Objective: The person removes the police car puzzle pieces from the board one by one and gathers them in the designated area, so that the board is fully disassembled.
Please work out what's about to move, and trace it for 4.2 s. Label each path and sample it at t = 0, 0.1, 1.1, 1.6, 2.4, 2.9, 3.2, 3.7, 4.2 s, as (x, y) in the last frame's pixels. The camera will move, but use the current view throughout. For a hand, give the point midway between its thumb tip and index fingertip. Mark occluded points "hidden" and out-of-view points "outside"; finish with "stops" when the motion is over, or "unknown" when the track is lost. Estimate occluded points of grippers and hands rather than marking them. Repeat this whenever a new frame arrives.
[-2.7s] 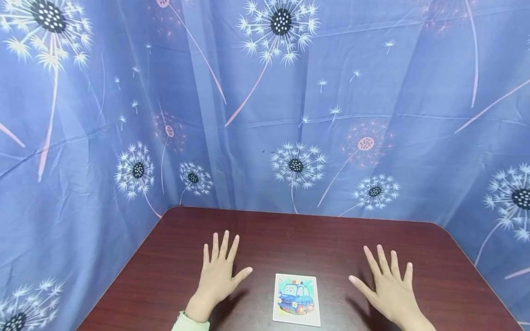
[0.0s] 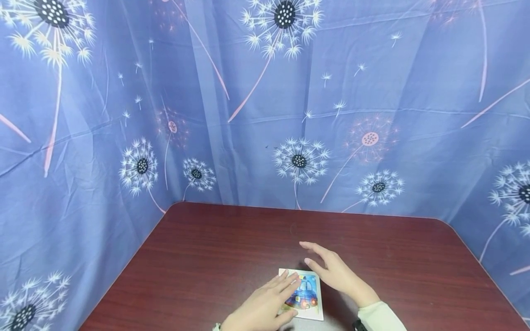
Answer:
light turquoise corner puzzle piece: (287, 278) (287, 278) (287, 278) (288, 278) (289, 277) (288, 277) (287, 277) (290, 275) (296, 270)
left hand: (302, 296) (302, 299) (307, 317) unknown
right hand: (305, 252) (304, 253) (291, 271) (292, 277) (292, 280) (291, 277) (290, 278) (291, 276) (300, 268)

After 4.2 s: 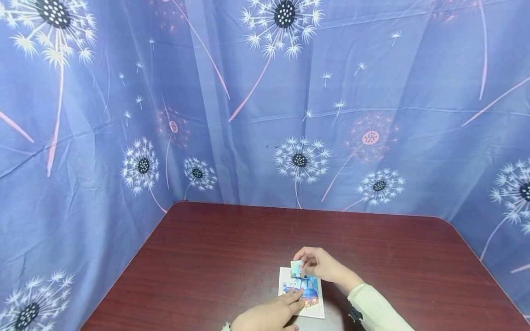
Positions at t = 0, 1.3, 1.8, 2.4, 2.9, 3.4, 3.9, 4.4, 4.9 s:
light turquoise corner puzzle piece: (297, 268) (334, 260) (337, 262) stops
right hand: (301, 267) (339, 259) (343, 262) (343, 262) (343, 263) (328, 258) (299, 270) (296, 276) (298, 280)

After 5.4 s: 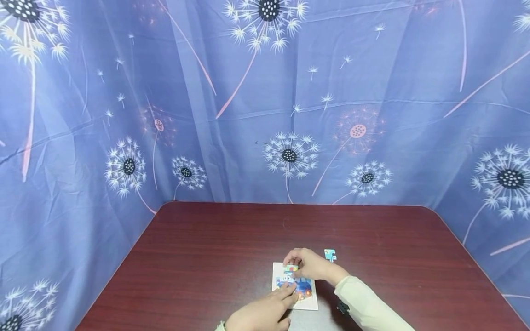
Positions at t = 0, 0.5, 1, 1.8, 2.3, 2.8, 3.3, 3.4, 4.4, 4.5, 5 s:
puzzle piece with police siren: (291, 269) (291, 269) (293, 270) (301, 259) (326, 250) (345, 251) (348, 254) stops
right hand: (291, 272) (293, 269) (296, 269) (304, 256) (329, 248) (347, 249) (350, 252) (350, 252) (350, 254) (350, 254) (343, 246)

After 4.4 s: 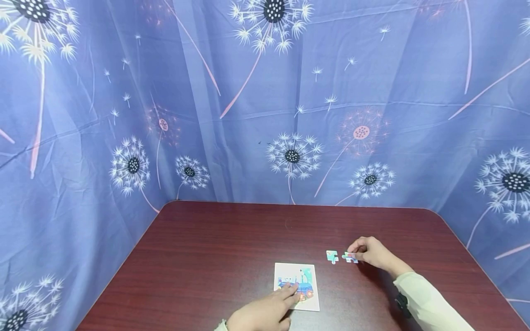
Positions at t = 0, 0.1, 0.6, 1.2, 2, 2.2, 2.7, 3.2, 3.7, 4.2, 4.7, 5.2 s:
teal corner puzzle piece with foliage: (306, 274) (306, 274) (306, 274) (306, 274) (306, 273) (306, 273) (307, 273) (307, 271) (306, 271) (311, 267) (324, 258) (342, 248)
right hand: (353, 255) (352, 255) (346, 247) (318, 252) (306, 272) (305, 275) (306, 279) (306, 273) (307, 270) (312, 263) (326, 254) (343, 245)

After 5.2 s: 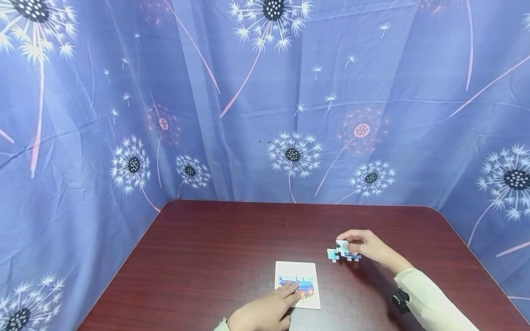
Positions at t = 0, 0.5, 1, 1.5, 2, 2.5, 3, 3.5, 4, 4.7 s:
teal corner puzzle piece with foliage: (343, 246) (359, 248) (370, 253) stops
left hand: (298, 306) (299, 306) (299, 306) (299, 307) (298, 306) (300, 307) (301, 309) (308, 318) stops
right hand: (344, 243) (360, 245) (371, 250) (373, 253) (374, 255) (370, 249) (341, 244) (305, 258) (290, 273) (288, 279)

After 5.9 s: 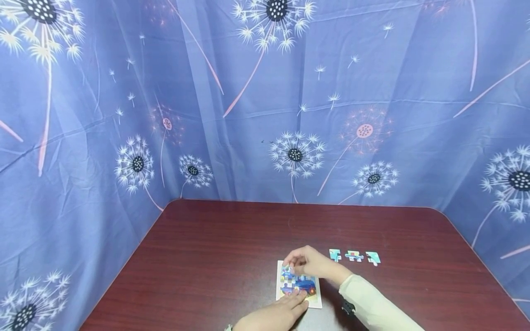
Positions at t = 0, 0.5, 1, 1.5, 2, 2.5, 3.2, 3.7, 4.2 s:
blue and white car-front puzzle piece: (287, 273) (301, 262) (324, 258) (338, 266) (338, 272) stops
right hand: (291, 270) (304, 257) (327, 255) (341, 261) (344, 268) (344, 268) (345, 270) (345, 271) (333, 262)

